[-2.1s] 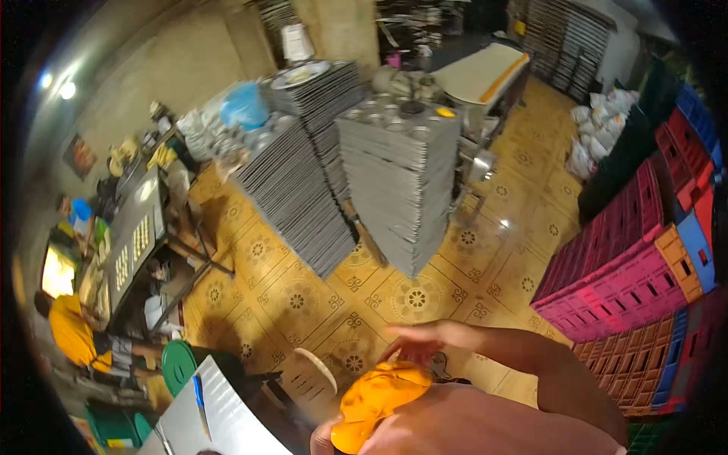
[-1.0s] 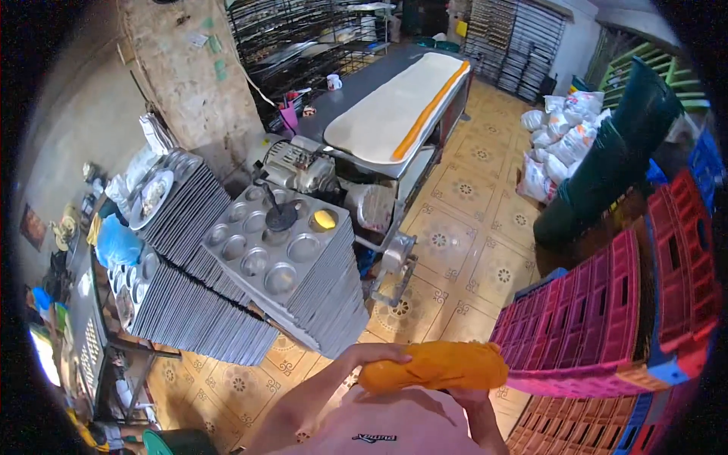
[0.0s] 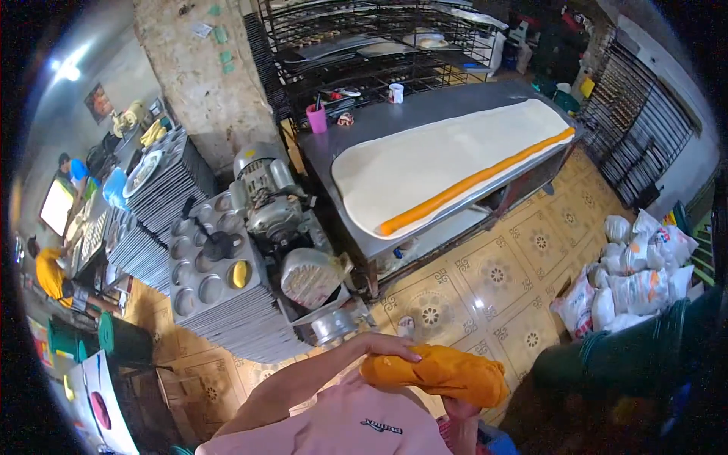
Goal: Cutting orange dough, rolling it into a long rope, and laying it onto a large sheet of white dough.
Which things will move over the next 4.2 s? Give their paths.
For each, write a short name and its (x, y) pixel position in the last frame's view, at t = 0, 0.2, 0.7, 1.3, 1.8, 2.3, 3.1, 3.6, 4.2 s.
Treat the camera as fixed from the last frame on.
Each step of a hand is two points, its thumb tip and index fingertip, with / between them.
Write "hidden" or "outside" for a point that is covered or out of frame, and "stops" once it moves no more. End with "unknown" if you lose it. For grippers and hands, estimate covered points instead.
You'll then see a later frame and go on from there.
large piece of orange dough: (436, 372) (465, 334) (507, 252) (498, 195) (446, 116) (410, 121) (417, 119) (408, 116) (401, 113)
left hand: (421, 358)/(427, 357) (453, 319)/(457, 323) (497, 240)/(496, 250) (486, 192)/(475, 200) (433, 116)/(422, 115) (418, 125)/(406, 117) (425, 124)/(410, 117) (406, 111)/(393, 107) (391, 102)/(375, 101)
right hand: (484, 378)/(464, 359) (517, 329)/(494, 310) (548, 241)/(528, 233) (522, 178)/(504, 179) (453, 120)/(447, 102) (421, 112)/(421, 106) (424, 129)/(420, 120) (414, 112)/(411, 107) (414, 101)/(413, 99)

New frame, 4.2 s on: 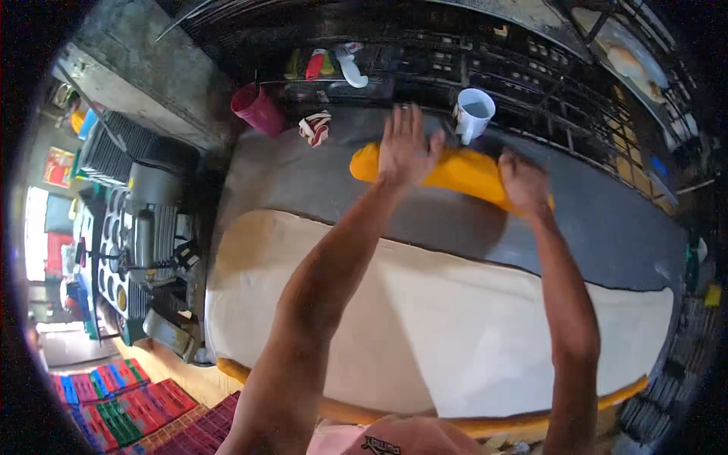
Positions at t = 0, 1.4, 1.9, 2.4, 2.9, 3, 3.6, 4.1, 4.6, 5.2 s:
large piece of orange dough: (455, 173) (460, 183) (450, 209) (427, 240) (421, 205) (419, 233) (414, 217) (413, 205) (403, 190) (387, 210)
left hand: (445, 141)/(419, 113) (440, 141)/(420, 113) (432, 185)/(409, 148) (399, 259)/(393, 221) (385, 190)/(374, 154) (371, 238)/(364, 201) (359, 222)/(346, 184) (339, 184)/(330, 152) (328, 163)/(315, 133) (303, 205)/(299, 172)
right hand: (508, 166)/(514, 154) (472, 156)/(490, 132) (487, 207)/(503, 175) (448, 256)/(468, 229) (423, 210)/(445, 181) (420, 254)/(439, 221) (460, 235)/(477, 207) (388, 194)/(409, 165) (365, 170)/(387, 142) (340, 204)/(356, 175)

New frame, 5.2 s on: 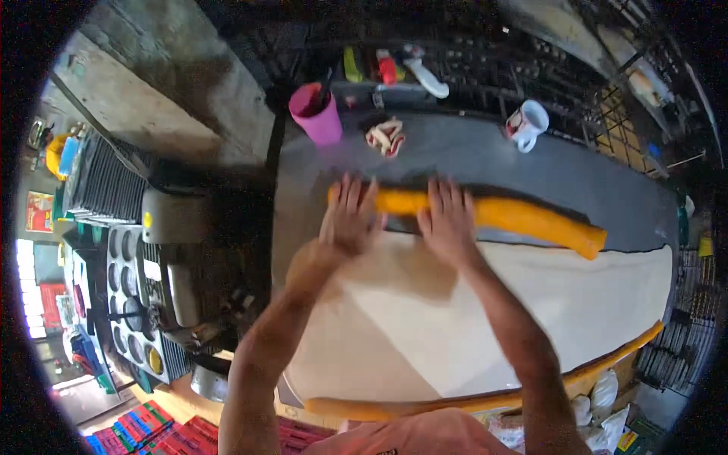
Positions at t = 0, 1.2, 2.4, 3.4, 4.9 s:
large piece of orange dough: (475, 212) (497, 228) (501, 231) (510, 166) (548, 225)
left hand: (382, 215)/(372, 180) (403, 254)/(399, 220) (477, 255)/(478, 222) (493, 139)/(463, 118) (522, 236)/(518, 211)
right hand: (422, 210)/(434, 178) (464, 251)/(466, 219) (538, 246)/(543, 222) (578, 166)/(584, 145) (591, 225)/(592, 204)

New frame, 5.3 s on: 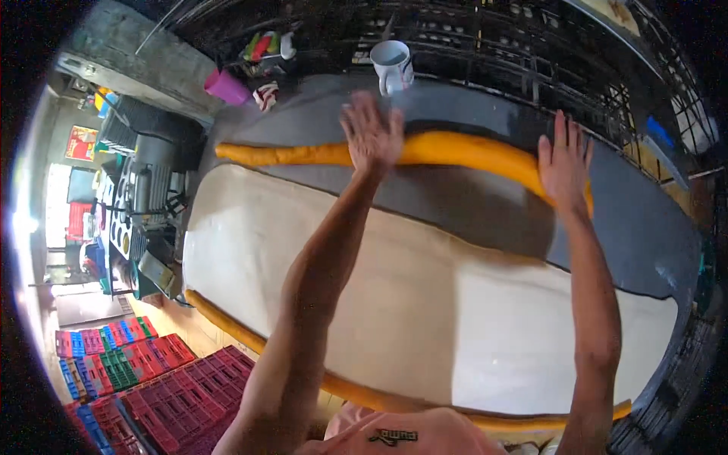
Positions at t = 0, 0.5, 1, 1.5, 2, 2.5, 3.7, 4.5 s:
large piece of orange dough: (412, 148) (415, 164) (430, 203) (429, 220) (425, 205) (454, 176) (505, 167) (500, 227)
left hand: (402, 122)/(378, 98) (427, 137)/(400, 107) (448, 188)/(429, 151) (448, 234)/(443, 197) (475, 234)/(482, 201) (501, 176)/(493, 142) (463, 127)/(460, 108) (538, 267)/(549, 229)
right hand: (539, 156)/(550, 128) (484, 170)/(506, 139) (497, 257)/(511, 223) (530, 274)/(540, 243) (569, 228)/(579, 203) (555, 179)/(569, 160) (597, 173)/(611, 152) (581, 257)/(593, 235)

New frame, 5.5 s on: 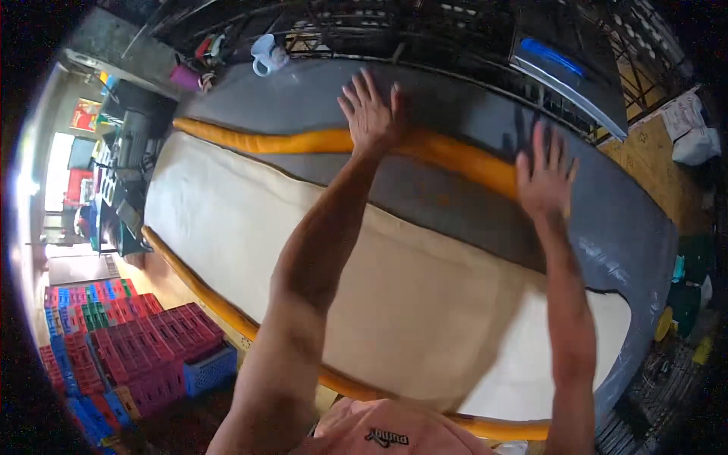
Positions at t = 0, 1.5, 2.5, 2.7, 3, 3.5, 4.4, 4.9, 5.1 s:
large piece of orange dough: (353, 140) (447, 189) (459, 163) (475, 191) (525, 200) (560, 230) (606, 211) (604, 207) (601, 229)
left hand: (402, 103)/(377, 80) (426, 200)/(431, 169) (501, 131)/(477, 97) (499, 237)/(509, 197) (522, 199)/(528, 165) (529, 267)/(538, 230) (591, 199)/(591, 165) (600, 169)/(594, 137) (582, 275)/(586, 239)
right hand: (525, 154)/(537, 125) (518, 196)/(523, 166) (546, 172)/(565, 147) (532, 218)/(546, 193) (556, 231)/(571, 200) (563, 275)/(577, 246) (609, 198)/(616, 175) (623, 192)/(634, 173) (601, 267)/(613, 247)

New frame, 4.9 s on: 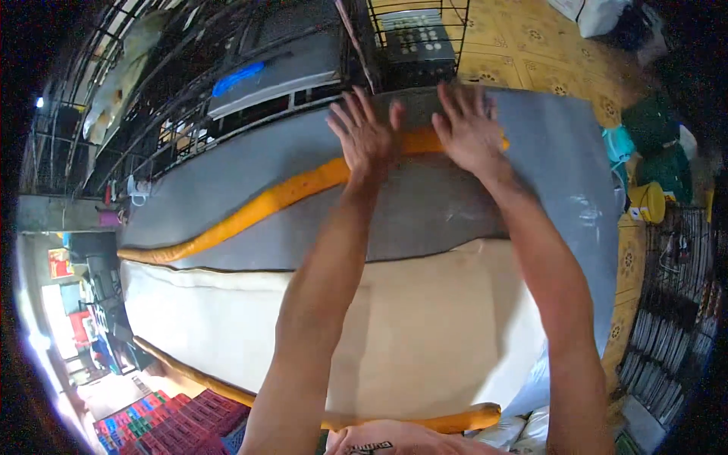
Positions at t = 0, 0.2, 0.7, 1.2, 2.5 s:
large piece of orange dough: (301, 187) (299, 215) (276, 218) (277, 317) (325, 442)
left hand: (394, 113)/(363, 89) (434, 238)/(419, 197) (339, 193)/(322, 163) (318, 272)/(309, 250) (484, 444)/(494, 432)
right hand: (437, 116)/(442, 84) (460, 216)/(464, 184) (396, 190)/(406, 151) (477, 281)/(483, 248) (483, 441)/(480, 435)

